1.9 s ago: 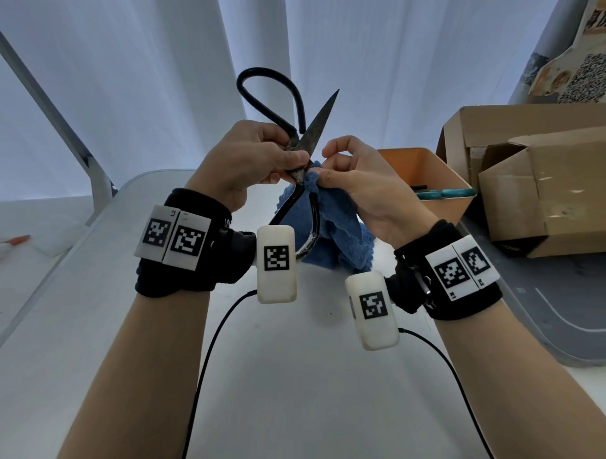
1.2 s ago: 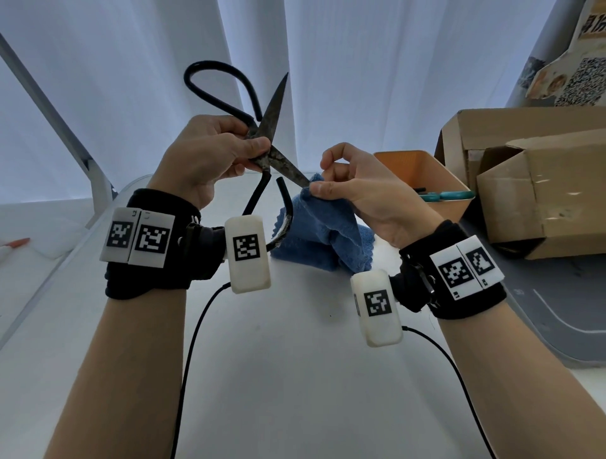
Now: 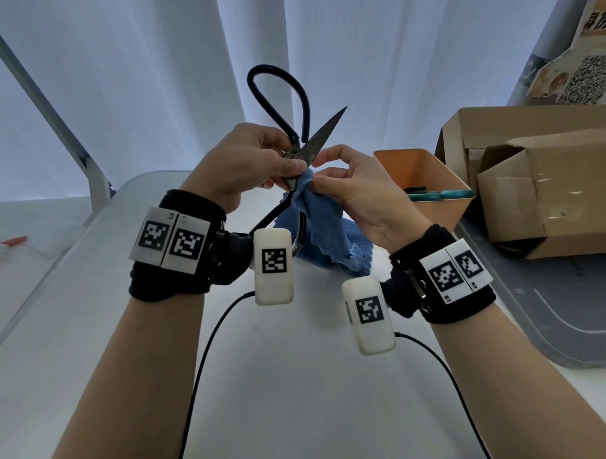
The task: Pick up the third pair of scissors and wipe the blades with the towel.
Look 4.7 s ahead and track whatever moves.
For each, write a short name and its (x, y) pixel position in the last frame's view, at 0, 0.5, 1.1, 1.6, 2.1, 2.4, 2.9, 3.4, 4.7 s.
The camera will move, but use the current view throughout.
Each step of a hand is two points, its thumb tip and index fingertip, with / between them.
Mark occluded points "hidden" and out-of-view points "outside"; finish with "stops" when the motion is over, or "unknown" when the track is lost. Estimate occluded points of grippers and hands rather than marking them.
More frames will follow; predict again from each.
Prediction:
black-handled metal scissors: (297, 163) (259, 148) (274, 142) (313, 151) (311, 146) (318, 137) (312, 120) (273, 114) (266, 109)
blue towel: (325, 225) (321, 234) (335, 224) (337, 227) (336, 228) (336, 227) (335, 225) (324, 240) (313, 271)
left hand: (305, 167)/(300, 159) (263, 146)/(260, 140) (285, 150)/(272, 130) (308, 148)/(297, 150) (316, 162)/(299, 136) (307, 141)/(300, 161) (312, 151)/(324, 161) (275, 108)/(290, 137) (271, 120)/(277, 135)
right hand: (307, 183)/(312, 165) (303, 198)/(310, 178) (341, 168)/(320, 170) (326, 126)/(298, 166) (323, 152)/(313, 156) (331, 146)/(321, 154) (318, 147)/(312, 148) (315, 178)/(310, 161) (300, 229)/(312, 226)

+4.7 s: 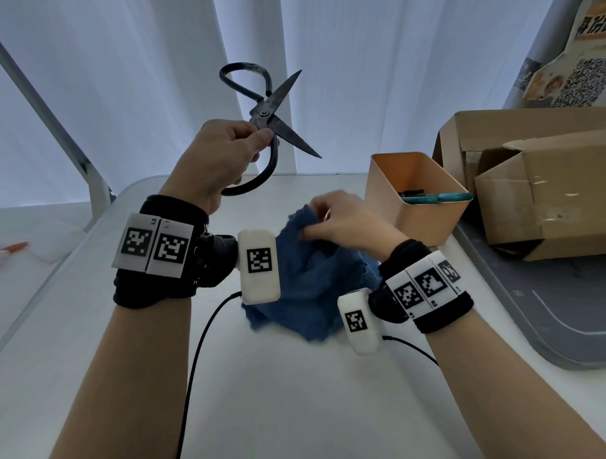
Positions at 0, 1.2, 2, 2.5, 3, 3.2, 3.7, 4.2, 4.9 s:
black-handled metal scissors: (264, 115) (305, 142) (324, 175) (319, 180) (325, 175) (323, 182) (320, 172) (323, 175) (309, 144)
blue towel: (312, 274) (345, 223) (341, 238) (339, 244) (341, 241) (340, 243) (343, 239) (343, 239) (336, 226)
left hand: (269, 126)/(275, 141) (302, 166)/(298, 169) (323, 184)/(325, 186) (316, 188)/(317, 187) (326, 188)/(326, 186) (320, 188)/(322, 188) (322, 188)/(323, 187) (324, 189)/(326, 189) (303, 163)/(303, 161)
right hand: (299, 233)/(311, 230) (351, 140)/(356, 127) (327, 166)/(322, 158) (323, 174)/(311, 165) (334, 165)/(327, 153) (329, 175)/(319, 163) (337, 160)/(331, 150) (340, 160)/(330, 151) (364, 143)/(357, 141)

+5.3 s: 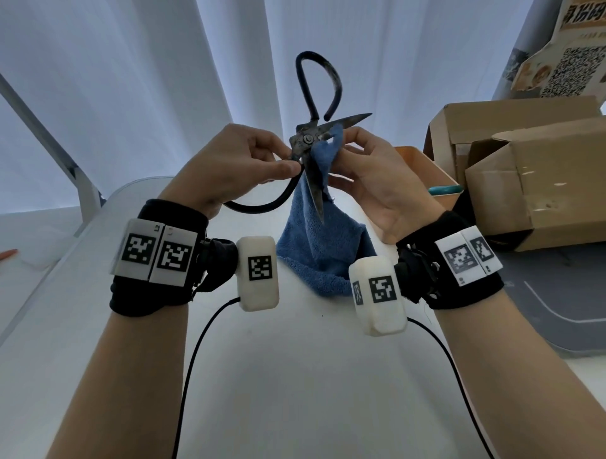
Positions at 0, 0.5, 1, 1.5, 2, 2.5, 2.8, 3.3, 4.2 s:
black-handled metal scissors: (307, 140) (315, 143) (313, 141) (323, 144) (318, 143) (317, 142) (318, 141) (311, 137) (304, 138)
left hand: (298, 163)/(290, 163) (307, 169)/(298, 166) (309, 165)/(298, 165) (315, 172)/(306, 169) (316, 168)/(307, 166) (316, 167)/(308, 166) (316, 167)/(309, 166) (304, 164)/(295, 162) (299, 162)/(291, 161)
right hand: (322, 155)/(327, 146) (322, 161)/(342, 146) (318, 160)/(343, 153) (321, 163)/(331, 143) (319, 161)/(325, 150) (319, 157)/(319, 147) (319, 157)/(318, 150) (313, 156)/(325, 150) (307, 166)/(312, 159)

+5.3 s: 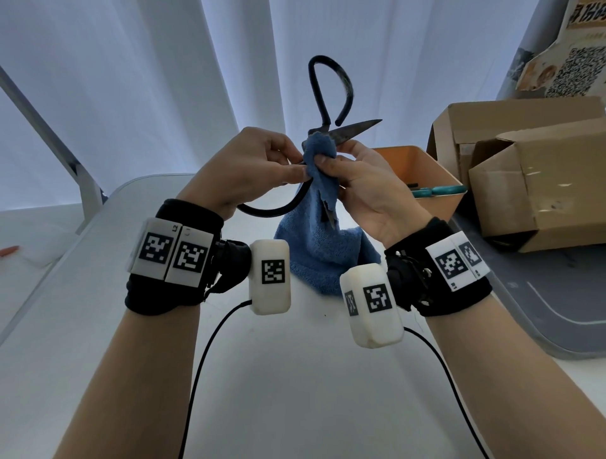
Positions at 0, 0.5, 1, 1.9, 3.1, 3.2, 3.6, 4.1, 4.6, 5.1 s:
black-handled metal scissors: (317, 139) (318, 141) (314, 138) (305, 134) (296, 129) (303, 132) (304, 136) (307, 140) (298, 135) (293, 135)
left hand: (311, 170)/(304, 168) (308, 175)/(303, 171) (307, 172)/(301, 170) (302, 162)/(289, 164) (291, 156)/(280, 156) (297, 159)/(286, 158) (300, 161)/(289, 162) (304, 163)/(291, 165) (295, 162)/(283, 162) (289, 159)/(278, 160)
right hand: (317, 161)/(321, 147) (320, 169)/(322, 144) (316, 165)/(322, 147) (311, 176)/(313, 148) (328, 155)/(335, 160) (330, 149)/(336, 161) (336, 142)/(321, 147) (312, 157)/(315, 152) (327, 156)/(312, 154) (316, 168)/(313, 159)

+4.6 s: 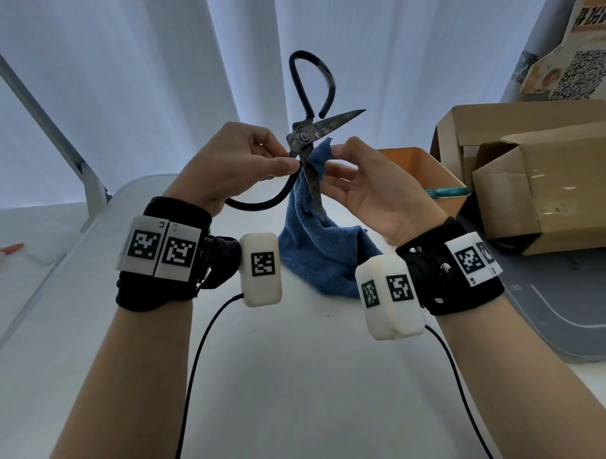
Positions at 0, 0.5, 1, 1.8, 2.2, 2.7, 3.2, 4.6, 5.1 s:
black-handled metal scissors: (303, 136) (298, 136) (294, 133) (295, 129) (304, 134) (317, 137) (325, 145) (315, 136) (318, 142)
blue towel: (320, 235) (322, 233) (332, 228) (341, 211) (325, 210) (321, 217) (321, 220) stops
left hand: (299, 162)/(287, 162) (293, 160)/(282, 161) (290, 157)/(279, 159) (290, 153)/(280, 155) (299, 158)/(287, 160) (312, 166)/(300, 166) (318, 175)/(307, 174) (309, 156)/(310, 114) (311, 164)/(313, 126)
right hand: (331, 157)/(316, 154) (320, 168)/(317, 160) (365, 133)/(361, 131) (338, 138)/(346, 150) (334, 138)/(326, 142) (325, 149)/(328, 156) (323, 167)/(347, 153) (326, 146)/(316, 177) (323, 165)/(309, 169)

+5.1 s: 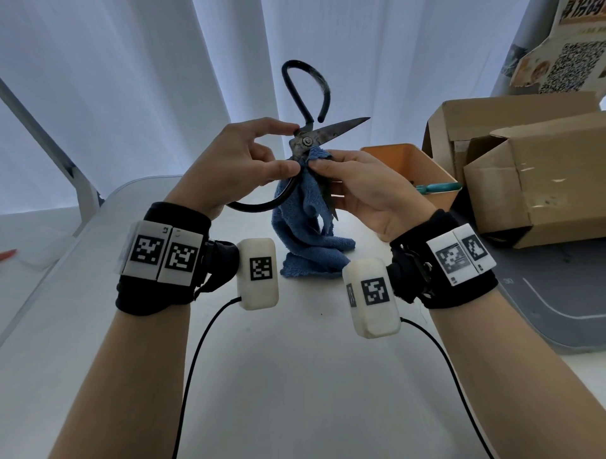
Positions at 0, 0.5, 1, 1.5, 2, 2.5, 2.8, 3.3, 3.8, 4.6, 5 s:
black-handled metal scissors: (306, 141) (306, 142) (308, 145) (308, 145) (308, 141) (304, 141) (299, 140) (299, 137) (295, 133) (273, 127) (273, 130)
blue towel: (308, 218) (306, 219) (306, 219) (306, 219) (307, 217) (305, 219) (304, 219) (306, 219) (305, 219) (314, 204) (333, 213)
left hand: (299, 162)/(301, 125) (298, 164)/(299, 125) (299, 165)/(302, 129) (299, 166)/(303, 126) (299, 163)/(303, 123) (297, 164)/(301, 124) (294, 163)/(294, 123) (294, 159)/(294, 120) (291, 157)/(290, 119) (270, 148)/(269, 110) (270, 151)/(269, 114)
right hand: (312, 164)/(299, 168) (311, 165)/(299, 164) (309, 166)/(300, 169) (311, 167)/(300, 167) (308, 164)/(302, 169) (307, 176)/(302, 168) (303, 177)/(302, 175) (300, 172)/(301, 173) (296, 171)/(302, 171) (346, 126)/(326, 139) (344, 131)/(334, 164)

